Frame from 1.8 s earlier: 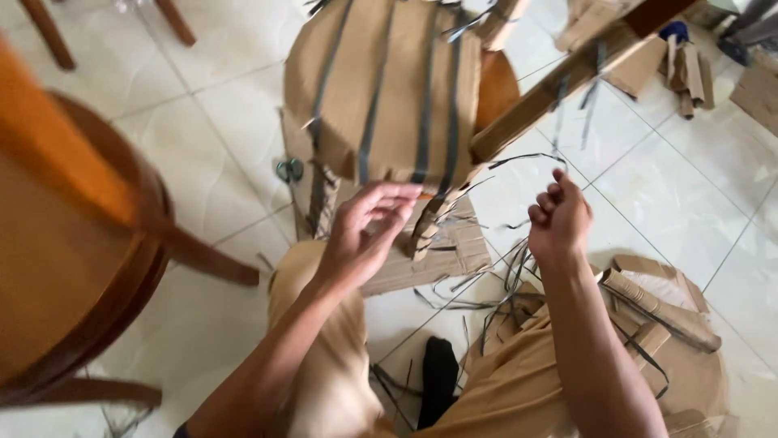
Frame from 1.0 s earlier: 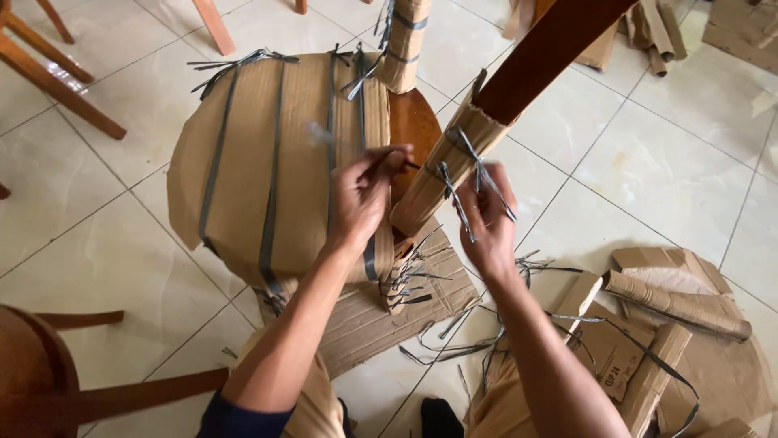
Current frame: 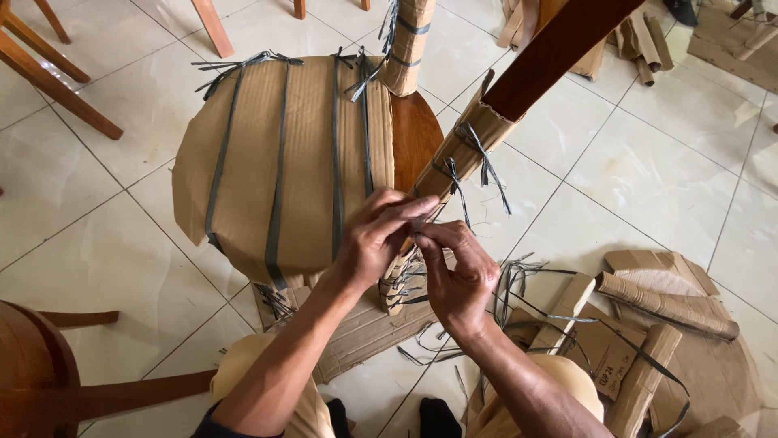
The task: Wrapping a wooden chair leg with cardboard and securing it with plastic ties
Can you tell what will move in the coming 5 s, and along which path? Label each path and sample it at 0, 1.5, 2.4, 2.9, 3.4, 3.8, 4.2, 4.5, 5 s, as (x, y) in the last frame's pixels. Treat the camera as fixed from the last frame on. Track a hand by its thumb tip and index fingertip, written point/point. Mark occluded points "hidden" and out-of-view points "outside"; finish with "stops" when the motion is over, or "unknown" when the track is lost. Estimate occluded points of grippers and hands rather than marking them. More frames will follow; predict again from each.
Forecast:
dark grey plastic tie: (417, 225) (419, 226) (434, 237) (429, 220) (438, 214) (436, 202) (447, 203) (452, 205) (442, 204)
left hand: (422, 221)/(431, 204) (419, 231)/(413, 230) (445, 251)/(434, 239) (429, 223)/(415, 211) (437, 206)/(435, 214) (396, 181)/(407, 190) (413, 189)/(414, 193) (436, 206)/(427, 199) (435, 203)/(429, 203)
right hand: (418, 233)/(415, 228) (441, 209)/(437, 206) (444, 223)/(428, 216) (438, 223)/(430, 223) (442, 220)/(438, 227) (475, 215)/(464, 215) (480, 208)/(474, 215) (482, 209)/(477, 214) (449, 217)/(445, 210)

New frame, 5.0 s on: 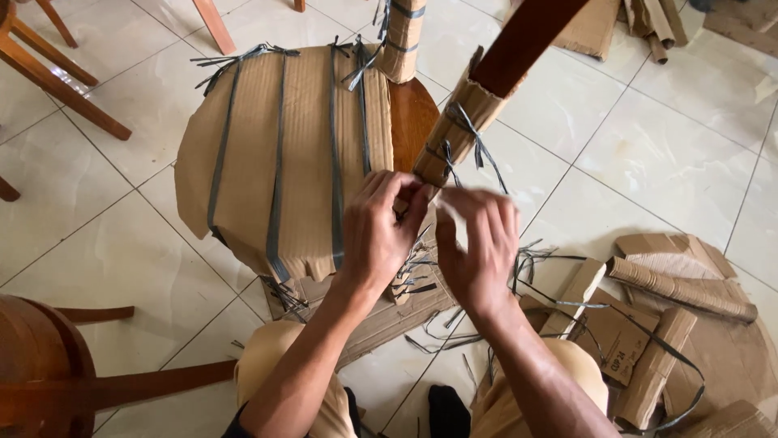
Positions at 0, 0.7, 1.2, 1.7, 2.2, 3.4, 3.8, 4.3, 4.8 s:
dark grey plastic tie: (435, 189) (438, 199) (440, 203) (439, 196) (438, 191) (444, 183) (445, 181) (456, 162) (456, 162)
left hand: (427, 188)/(421, 188) (429, 192)/(427, 192) (435, 199)/(426, 191) (435, 196)/(428, 190) (434, 196)/(430, 194) (429, 196)/(427, 187) (418, 182)/(415, 177) (381, 227)/(373, 208) outside
right hand: (442, 202)/(436, 194) (441, 210)/(428, 219) (439, 201)/(457, 186) (449, 197)/(450, 195) (444, 187)/(441, 184) (440, 186)/(437, 188) (462, 178)/(452, 184) (413, 261)/(401, 281) outside

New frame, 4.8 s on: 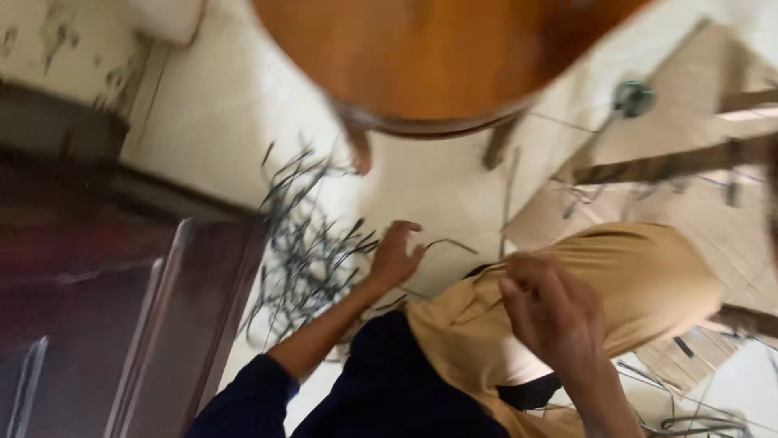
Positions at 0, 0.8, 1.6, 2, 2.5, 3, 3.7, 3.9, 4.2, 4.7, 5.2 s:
dark grey plastic tie: hidden (359, 211) outside outside outside outside outside outside outside outside outside
left hand: (421, 249)/(419, 231) (360, 232)/(363, 204) outside outside outside outside outside outside outside outside outside
right hand: (502, 275)/(511, 270) (439, 224)/(440, 225) outside outside outside outside outside outside outside outside outside

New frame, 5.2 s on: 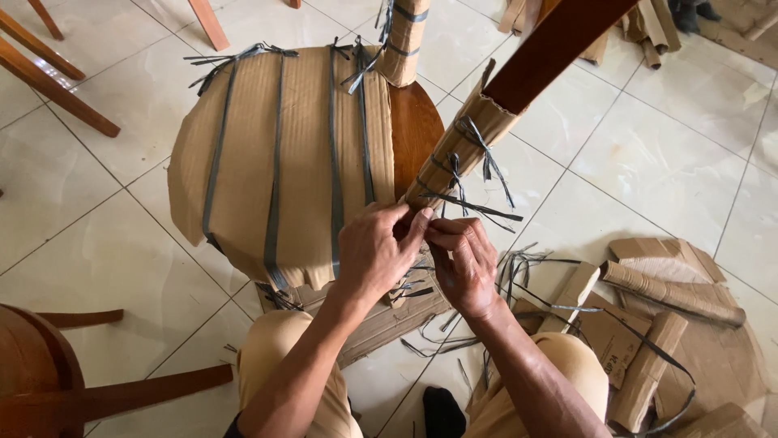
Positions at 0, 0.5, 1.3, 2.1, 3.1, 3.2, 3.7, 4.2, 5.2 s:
left hand: (429, 207)/(412, 224) (432, 229)/(423, 236) (361, 186)/(371, 194) (418, 210)/(409, 206) (418, 211)/(417, 212) (416, 212)/(416, 215) (420, 218)/(420, 212) (420, 213)/(413, 206) (425, 217)/(416, 211)
right hand: (427, 232)/(427, 237) (432, 233)/(431, 240) (463, 220)/(449, 230) (459, 215)/(462, 201) (451, 206)/(439, 215) (451, 206)/(439, 215) (449, 214)/(438, 218) (441, 223)/(430, 227) (426, 219)/(433, 212)

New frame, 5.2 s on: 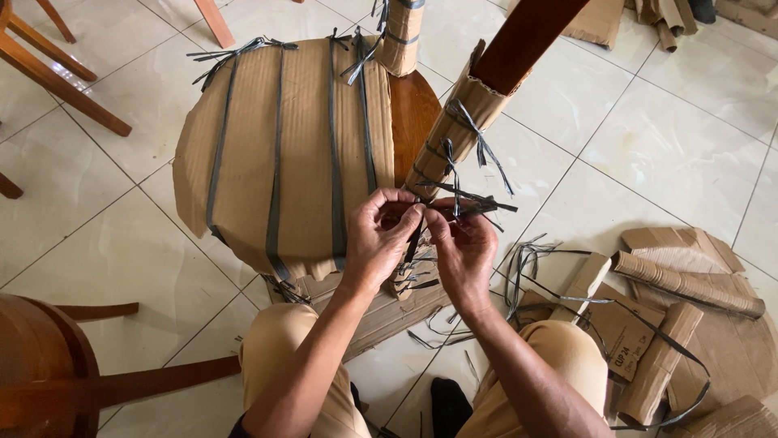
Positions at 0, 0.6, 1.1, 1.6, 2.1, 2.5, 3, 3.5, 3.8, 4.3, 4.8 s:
left hand: (425, 211)/(416, 205) (425, 212)/(418, 204) (423, 211)/(416, 204) (423, 212)/(416, 204) (415, 208)/(413, 205) (410, 208)/(418, 206) (416, 210)/(417, 205) (410, 206)/(404, 201) (409, 203)/(401, 193) (412, 206)/(408, 202) (403, 201)/(401, 200)
right hand: (426, 212)/(433, 206) (434, 216)/(433, 212) (426, 203)/(433, 203) (429, 202)/(432, 204) (430, 211)/(424, 204) (424, 206)/(427, 201) (430, 206)/(429, 203) (459, 197)/(449, 209) (467, 198)/(456, 202) (474, 197)/(460, 200) (473, 196)/(459, 198)

